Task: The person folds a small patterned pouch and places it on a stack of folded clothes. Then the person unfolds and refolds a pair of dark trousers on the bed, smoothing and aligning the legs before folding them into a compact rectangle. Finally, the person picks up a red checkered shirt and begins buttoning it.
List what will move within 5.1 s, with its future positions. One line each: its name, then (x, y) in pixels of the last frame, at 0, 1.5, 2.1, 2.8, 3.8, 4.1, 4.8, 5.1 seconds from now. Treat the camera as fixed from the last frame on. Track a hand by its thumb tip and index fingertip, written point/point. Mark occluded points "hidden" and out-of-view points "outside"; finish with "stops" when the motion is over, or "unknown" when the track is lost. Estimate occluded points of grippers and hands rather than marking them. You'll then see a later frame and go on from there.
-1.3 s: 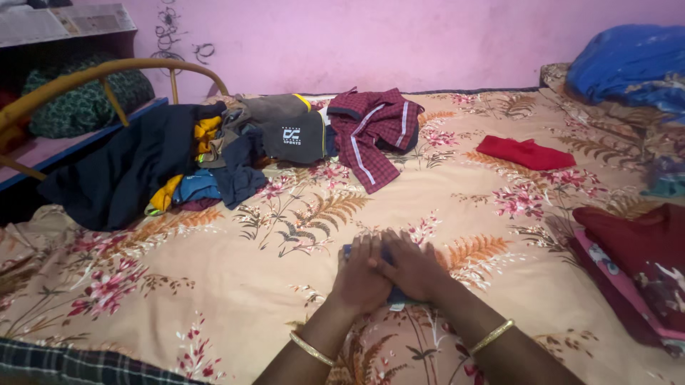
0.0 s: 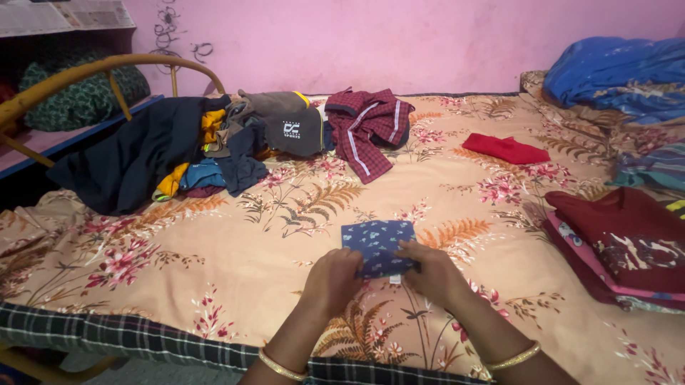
small blue patterned shirt with green trim: (379, 248) (374, 251) (374, 246) (369, 245) (374, 253) (379, 253) (389, 235) (385, 263)
left hand: (359, 280)/(356, 269) (391, 285)/(368, 238) (356, 277)/(354, 269) (350, 265)/(352, 259) (372, 295)/(350, 225) (377, 295)/(360, 232) (353, 215)/(359, 197) (348, 231)/(345, 234)
right hand: (407, 275)/(396, 249) (373, 251)/(384, 215) (355, 247)/(365, 213) (357, 256)/(361, 219) (359, 237)/(374, 207) (393, 253)/(399, 221) (429, 224)/(419, 206) (408, 230)/(409, 229)

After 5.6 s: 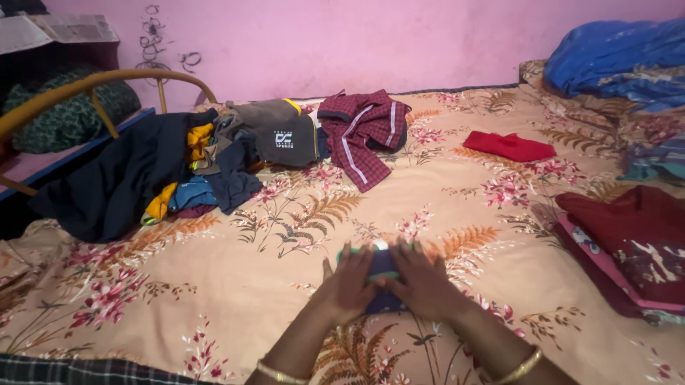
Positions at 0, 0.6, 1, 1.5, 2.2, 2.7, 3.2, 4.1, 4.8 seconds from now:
small blue patterned shirt with green trim: (382, 278) (382, 278) (385, 275) (378, 277) (571, 228) outside outside hidden hidden
left hand: (383, 281)/(369, 250) (378, 253)/(351, 229) (353, 248)/(329, 225) (357, 255)/(347, 222) (340, 241)/(346, 242) (341, 252)/(347, 252) (348, 255)/(354, 255) (319, 232)/(318, 227) (197, 162)/(175, 151)
right hand: (382, 280)/(395, 242) (386, 239)/(402, 221) (404, 241)/(422, 222) (384, 261)/(381, 240) (601, 207)/(589, 194) outside outside (503, 214)/(518, 198) (288, 307)/(283, 278)

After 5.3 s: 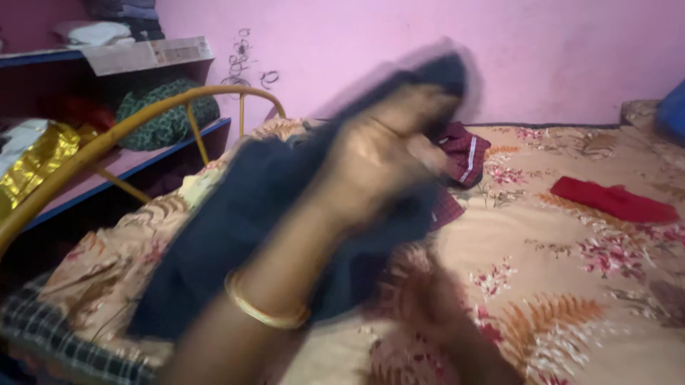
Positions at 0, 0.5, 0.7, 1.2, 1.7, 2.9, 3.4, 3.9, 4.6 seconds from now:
dark navy dress: (294, 225) (483, 358) (499, 348) (557, 355) (565, 356) (521, 378) (480, 326) (492, 259) (578, 315)
yellow garment with red trim: (273, 164) (273, 164) (341, 277) (357, 290) (239, 248) (233, 243) stops
left hand: (423, 171)/(428, 119) (381, 293)/(382, 280) (359, 316)/(337, 266) (353, 273)/(353, 246) (289, 211)/(239, 172) (494, 271)/(490, 267) (508, 175)/(511, 167) (493, 89)/(508, 56) (365, 200)/(368, 188)
right hand: (392, 259)/(382, 252) (614, 271)/(592, 263) (666, 277)/(649, 272) (592, 246)/(584, 249) (538, 240)/(524, 250) (617, 356)/(599, 353) (501, 290)/(480, 280) (581, 138)/(576, 143) (466, 317)/(455, 280)

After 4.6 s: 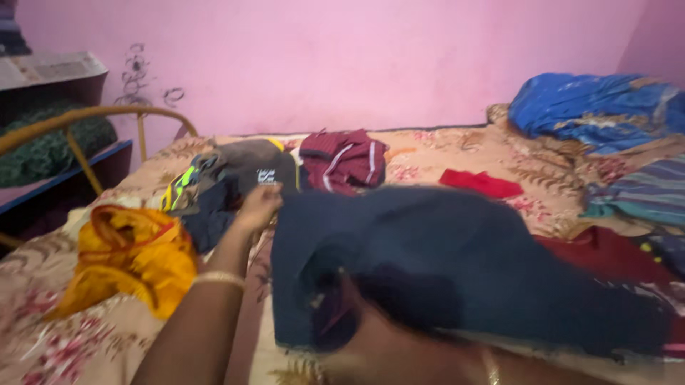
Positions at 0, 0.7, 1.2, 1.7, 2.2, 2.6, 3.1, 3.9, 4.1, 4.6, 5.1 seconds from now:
dark navy dress: (449, 267) (406, 295) (397, 311) (397, 311) (397, 311) (397, 311) (397, 311) (401, 315) (400, 317) (392, 304) (392, 304)
left hand: (283, 198)/(285, 186) (230, 288)/(237, 278) (257, 368)/(275, 303) outside/(214, 347) (255, 343)/(269, 302) (379, 347)/(357, 298) (387, 352)/(364, 304) outside/(176, 378) outside/(173, 373) (214, 353)/(212, 313) (225, 375)/(200, 330)
right hand: (361, 285)/(351, 255) (398, 366)/(395, 315) outside/(355, 328) outside/(499, 353) (466, 369)/(462, 293) (422, 347)/(442, 300) (429, 334)/(456, 292) (361, 365)/(362, 312) outside/(291, 340) (211, 378)/(235, 313) (269, 372)/(303, 307)

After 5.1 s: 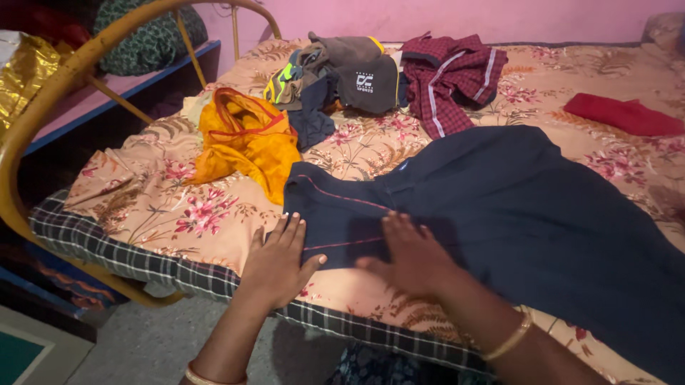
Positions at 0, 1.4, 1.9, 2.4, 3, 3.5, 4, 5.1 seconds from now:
left hand: (322, 259)/(298, 220) (356, 193)/(344, 164) (343, 210)/(315, 182) (356, 203)/(339, 177) (308, 239)/(288, 203) (342, 242)/(323, 207) (289, 240)/(266, 213) (303, 226)/(276, 229)
right hand: (363, 262)/(391, 215) (360, 195)/(372, 169) (449, 192)/(468, 169) (435, 198)/(456, 167) (455, 223)/(476, 190) (410, 231)/(430, 192) (445, 255)/(467, 211) (617, 313)/(608, 278)

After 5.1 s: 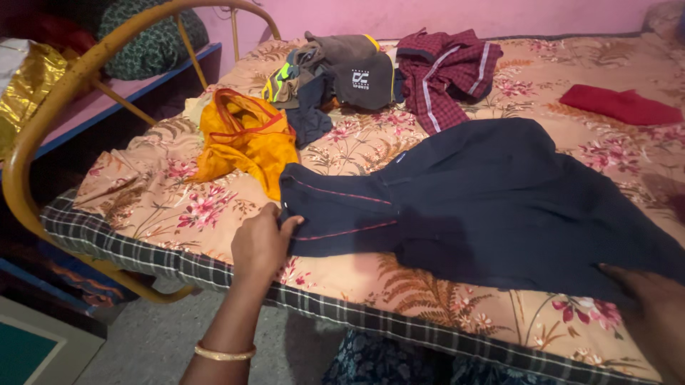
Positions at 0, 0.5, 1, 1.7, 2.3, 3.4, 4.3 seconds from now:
dark navy dress: (476, 212) (466, 227) (472, 232) (471, 226) (472, 229) (461, 227) (464, 226)
left hand: (301, 219)/(276, 221) (260, 217)/(237, 215) (354, 263)/(373, 244) (368, 254)/(371, 245) (362, 248)/(368, 241) (227, 246)/(255, 220) (303, 254)/(292, 220)
right hand: (614, 305)/(605, 269) (607, 333)/(579, 290) (390, 282)/(383, 260) (392, 296)/(387, 274) (379, 274)/(391, 254) (400, 303)/(381, 282) (345, 300)/(365, 231)

